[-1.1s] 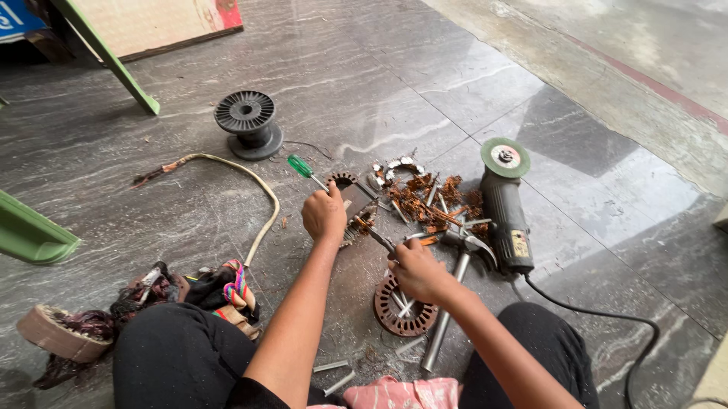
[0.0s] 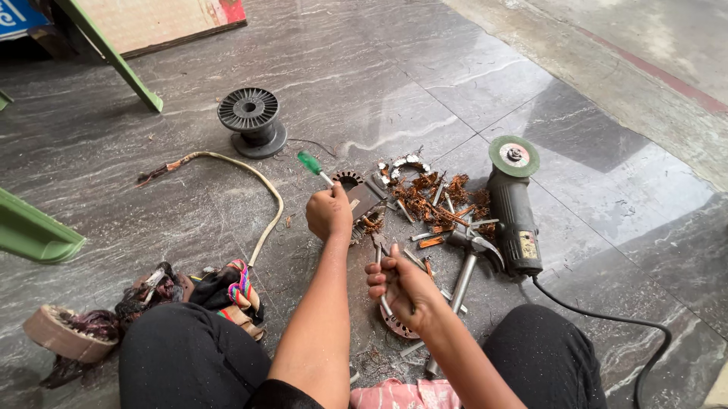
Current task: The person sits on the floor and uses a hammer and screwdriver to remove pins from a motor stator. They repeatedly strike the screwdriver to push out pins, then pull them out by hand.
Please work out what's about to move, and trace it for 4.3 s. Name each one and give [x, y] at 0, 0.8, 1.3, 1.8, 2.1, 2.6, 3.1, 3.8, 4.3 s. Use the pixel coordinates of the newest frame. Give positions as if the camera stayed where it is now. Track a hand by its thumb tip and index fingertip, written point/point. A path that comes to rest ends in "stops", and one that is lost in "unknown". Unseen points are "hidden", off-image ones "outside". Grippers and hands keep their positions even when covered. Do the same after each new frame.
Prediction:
green-handled screwdriver: [320, 173] [343, 168] [329, 177] [309, 190] [311, 188] [314, 184] [322, 177] stops
metal pliers: [384, 261] [377, 271] [474, 273] [440, 266] [441, 253] stops
left hand: [337, 183]/[340, 199] [355, 184]/[354, 200] [353, 184]/[350, 203] [335, 193]/[338, 214] [336, 192]/[342, 212] [336, 192]/[338, 209] stops
right hand: [397, 242]/[392, 266] [389, 266]/[387, 292] [457, 292]/[466, 288] [460, 277]/[460, 260] [390, 234]/[402, 219] [363, 235]/[377, 241] [365, 236]/[381, 195] outside/[381, 205] outside/[302, 126]

